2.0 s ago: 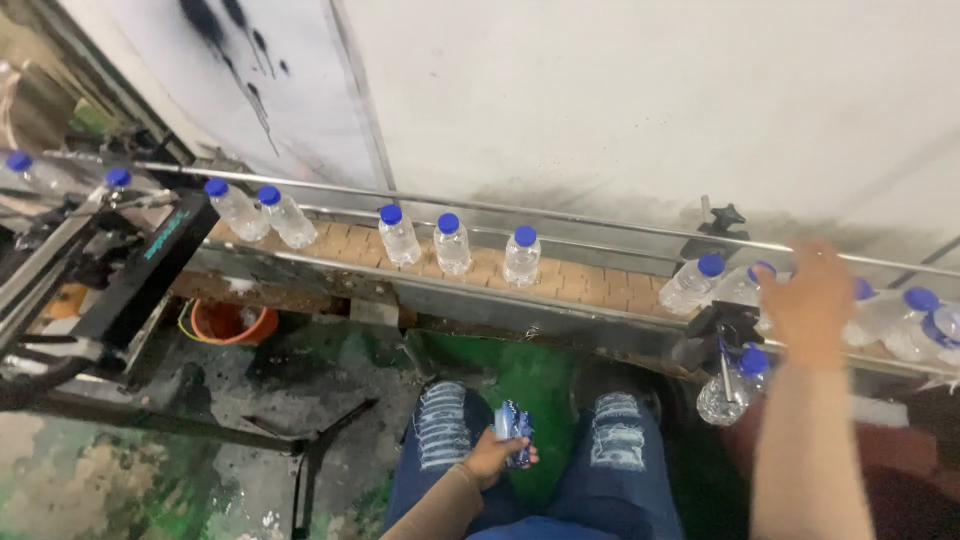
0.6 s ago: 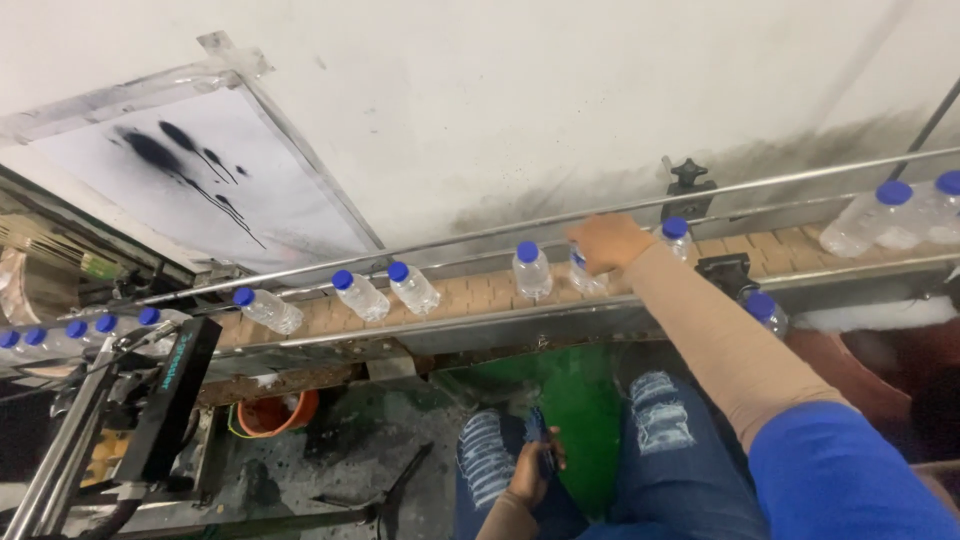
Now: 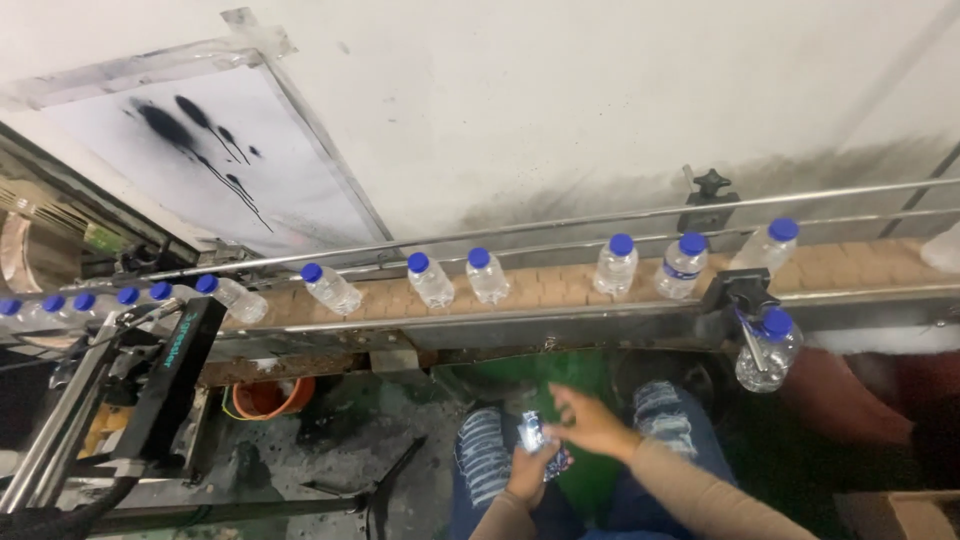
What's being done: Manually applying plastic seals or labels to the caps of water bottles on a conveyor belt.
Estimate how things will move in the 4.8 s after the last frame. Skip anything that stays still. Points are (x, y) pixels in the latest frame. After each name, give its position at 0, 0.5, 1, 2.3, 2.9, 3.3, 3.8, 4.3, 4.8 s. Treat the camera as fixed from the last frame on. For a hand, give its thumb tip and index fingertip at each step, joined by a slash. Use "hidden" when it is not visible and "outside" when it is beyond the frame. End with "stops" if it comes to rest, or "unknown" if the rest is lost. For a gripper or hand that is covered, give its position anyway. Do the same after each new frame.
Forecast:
blue plastic label sleeve: hidden (538, 420) (598, 244) (759, 250) (875, 250) (875, 250) hidden hidden hidden
blue plastic label sleeve: hidden hidden hidden hidden hidden (538, 431) (505, 275) (575, 289) (724, 290)
left hand: (560, 439)/(555, 433) (532, 424)/(543, 425) (542, 430)/(553, 441) (544, 441)/(556, 431) (550, 438)/(554, 433) (534, 431)/(543, 428) (546, 432)/(549, 454) (552, 448)/(556, 444) (530, 438)/(537, 439)
right hand: (543, 431)/(548, 385) (540, 409)/(541, 419) (594, 251)/(597, 237) (759, 264)/(757, 236) (546, 452)/(550, 420) (543, 440)/(548, 438) (553, 258)/(560, 251) (615, 295)/(589, 238) (536, 456)/(542, 463)

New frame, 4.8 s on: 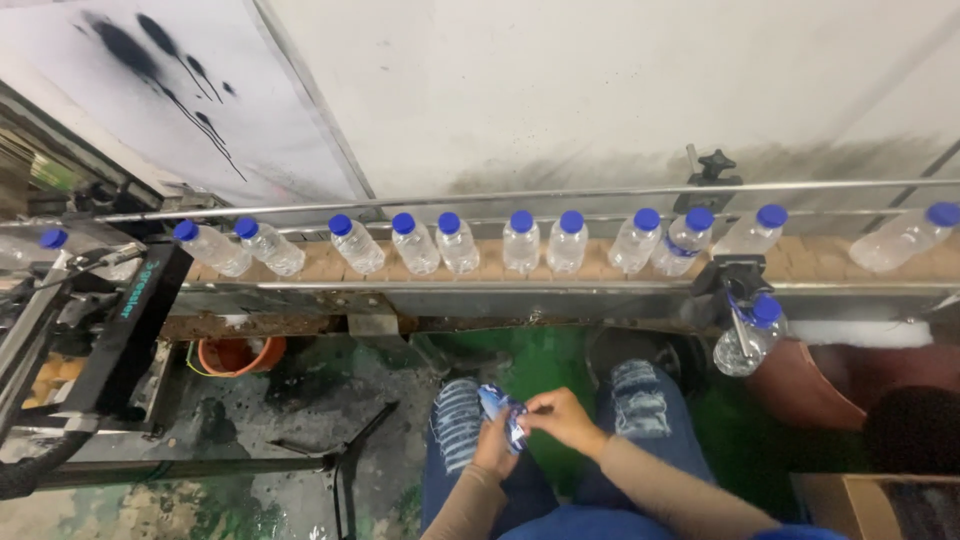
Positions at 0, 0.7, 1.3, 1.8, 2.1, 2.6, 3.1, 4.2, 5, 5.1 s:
bundle of blue plastic labels: (504, 414) (498, 400) (533, 432) (522, 417) (499, 409) (515, 415) (524, 415) (513, 425) (491, 414) (491, 413)
blue plastic label sleeve: (519, 413) (502, 402) (603, 232) (718, 236) (851, 240) (851, 240) (851, 240) hidden hidden hidden
blue plastic label sleeve: hidden hidden hidden hidden (519, 397) (557, 211) (614, 250) (881, 242) stops
blue plastic label sleeve: hidden hidden hidden hidden hidden hidden hidden (518, 219) (630, 246) (630, 246)
left hand: (510, 404)/(517, 405) (512, 390)/(517, 397) (540, 427)/(554, 424) (540, 414)/(540, 412) (508, 396)/(511, 389) (531, 406)/(537, 414) (536, 413)/(544, 399) (520, 417)/(527, 405) (490, 392)/(506, 399) (494, 395)/(504, 397)
right hand: (517, 421)/(523, 428) (515, 408)/(515, 401) (612, 242)/(588, 213) (638, 253)/(638, 189) (516, 410)/(518, 398) (544, 226)/(546, 224) (613, 268)/(616, 232) (512, 235)/(506, 203) (510, 398)/(511, 394) (507, 406)/(511, 403)

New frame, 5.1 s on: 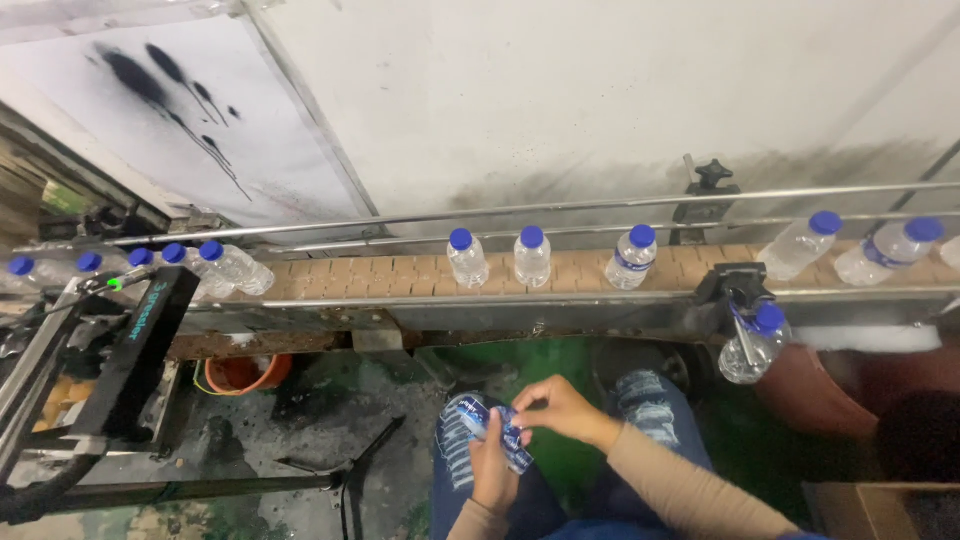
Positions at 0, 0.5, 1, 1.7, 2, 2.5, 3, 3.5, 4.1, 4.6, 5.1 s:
bundle of blue plastic labels: (495, 430) (507, 438) (524, 437) (477, 423) (515, 447) (549, 493) (518, 456) (513, 445) (532, 454) (523, 445) (516, 443)
blue plastic label sleeve: (509, 415) (520, 232) (587, 266) (693, 260) (693, 260) (693, 260) (693, 260) (693, 260) hidden hidden hidden
blue plastic label sleeve: hidden hidden hidden (497, 407) (461, 309) (482, 247) (815, 234) stops
blue plastic label sleeve: hidden hidden hidden hidden hidden hidden hidden (512, 411) (538, 248) (906, 233) (906, 233)
left hand: (497, 412)/(507, 413) (512, 418)/(521, 434) (534, 432)/(541, 417) (490, 417)/(492, 411) (519, 446)/(531, 428) (564, 495)/(573, 490) (533, 453)/(530, 452) (502, 428)/(515, 428) (539, 454)/(550, 437) (542, 442)/(534, 440) (508, 435)/(528, 434)
right hand: (510, 423)/(514, 420) (517, 238)/(525, 232) (590, 286)/(575, 231) (509, 404)/(510, 407) (469, 302)/(473, 310) (498, 254)/(476, 236) (510, 308)/(505, 286) (510, 405)/(508, 413) (533, 258)/(532, 244) (541, 302)/(538, 280) (509, 400)/(503, 414)

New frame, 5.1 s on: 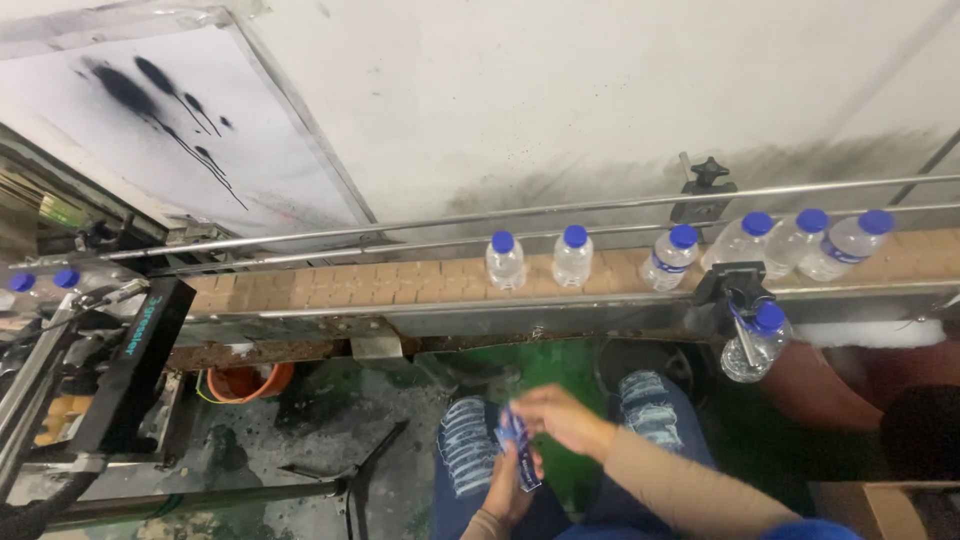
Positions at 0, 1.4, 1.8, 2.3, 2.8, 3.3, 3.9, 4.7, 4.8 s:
bundle of blue plastic labels: (519, 450) (535, 457) (538, 455) (541, 456) (540, 456) (539, 454) (527, 452) stops
blue plastic label sleeve: (510, 420) (679, 261) (727, 261) (796, 261) (796, 261) hidden hidden hidden hidden
left hand: (510, 443)/(530, 441) (537, 442)/(556, 448) (548, 452)/(559, 447) (558, 454)/(556, 455) (554, 448)/(551, 450) (553, 448)/(551, 451) (543, 442)/(547, 443) (531, 434)/(536, 461) (536, 436)/(545, 454)
right hand: (510, 409)/(504, 423) (674, 237)/(670, 225) (679, 267)/(682, 264) (686, 265)/(688, 262) (688, 264)/(692, 260) (687, 263)/(688, 264) (537, 458)/(540, 444) (520, 249)/(527, 245) (536, 256)/(528, 218)

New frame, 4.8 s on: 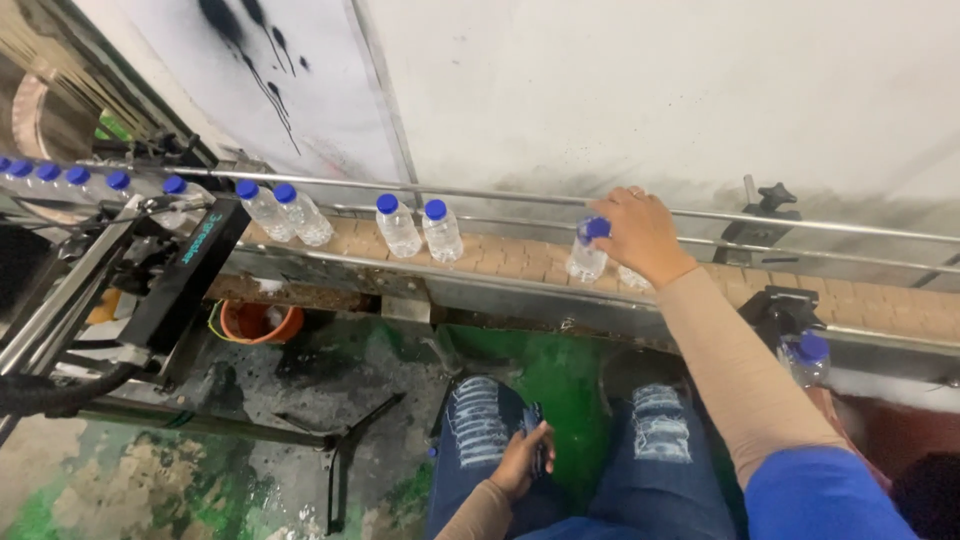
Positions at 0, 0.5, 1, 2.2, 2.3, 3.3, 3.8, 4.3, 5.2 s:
bundle of blue plastic labels: (535, 438) (542, 436) (517, 426) (532, 434) (530, 430) (526, 426) (535, 433) (516, 428) (532, 430)
blue plastic label sleeve: (593, 233) (643, 263) (887, 287) (887, 287) (887, 287) hidden hidden hidden hidden
blue plastic label sleeve: hidden hidden (542, 405) (657, 250) (674, 250) (895, 254) (895, 254) (895, 254) hidden
blue plastic label sleeve: hidden hidden hidden hidden hidden (573, 192) (609, 239) (900, 239) (900, 239)
blue plastic label sleeve: hidden hidden hidden hidden hidden hidden hidden (548, 413) (643, 230)
left hand: (547, 421)/(553, 441) (555, 436)/(560, 441) (526, 410)/(531, 409) (539, 424)/(546, 415) (545, 422)/(547, 424) (534, 415)/(544, 411) (546, 429)/(552, 429) (526, 412)/(532, 414) (535, 432)/(547, 419)
right hand: (590, 244)/(590, 206) (642, 286)/(629, 223) (533, 422)/(537, 417) (638, 281)/(620, 229) (615, 267)/(611, 242) (522, 223)/(525, 226) (586, 264)/(575, 243) (540, 425)/(543, 422) (642, 242)/(609, 217)

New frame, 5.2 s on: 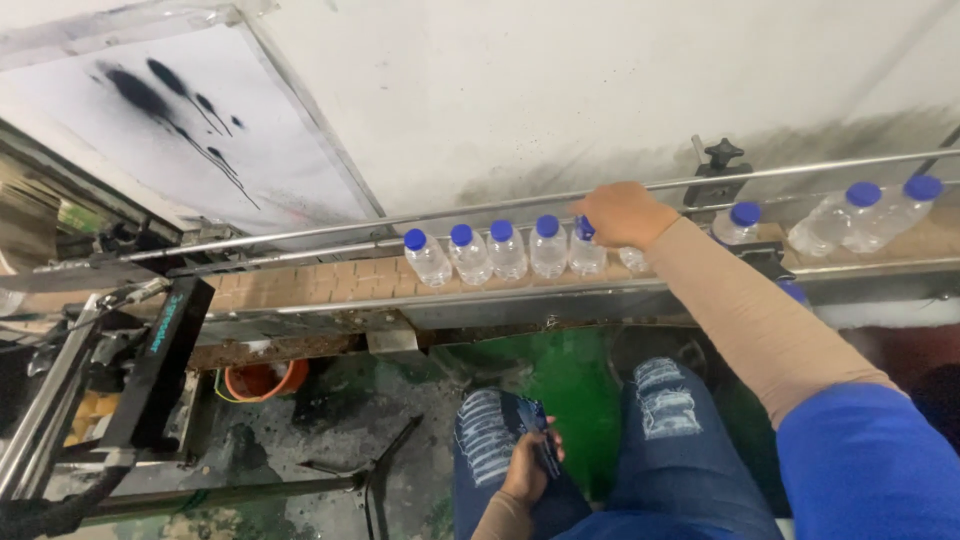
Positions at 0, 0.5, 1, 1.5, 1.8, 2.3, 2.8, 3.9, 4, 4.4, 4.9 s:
bundle of blue plastic labels: (540, 435) (541, 441) (532, 441) (548, 450) (546, 440) (556, 443) (552, 447) (572, 457) (575, 458) (568, 443) (560, 472)
blue plastic label sleeve: (585, 228) (643, 251) (816, 226) (816, 226) (816, 226) hidden hidden hidden hidden hidden hidden
blue plastic label sleeve: hidden hidden (554, 433) (657, 289) (646, 306) (569, 422) (580, 402) hidden hidden hidden hidden
blue plastic label sleeve: hidden hidden hidden hidden (470, 467) (470, 467) (470, 467) (470, 467) (470, 467) (460, 467) (507, 432)
left hand: (543, 437)/(553, 421) (560, 438)/(565, 432) (543, 427)/(549, 426) (560, 432)/(565, 444) (560, 425)/(565, 440) (579, 433)/(576, 429) (559, 428)/(569, 433) (589, 440)/(590, 458) (593, 444)/(592, 462) (577, 442)/(581, 460) (560, 422)/(571, 434)
right hand: (600, 231)/(563, 213) (640, 275)/(638, 223) (555, 448)/(557, 436) (651, 289)/(650, 293) (626, 315)/(624, 305) (553, 443)/(559, 409) (588, 386)/(586, 389) unknown

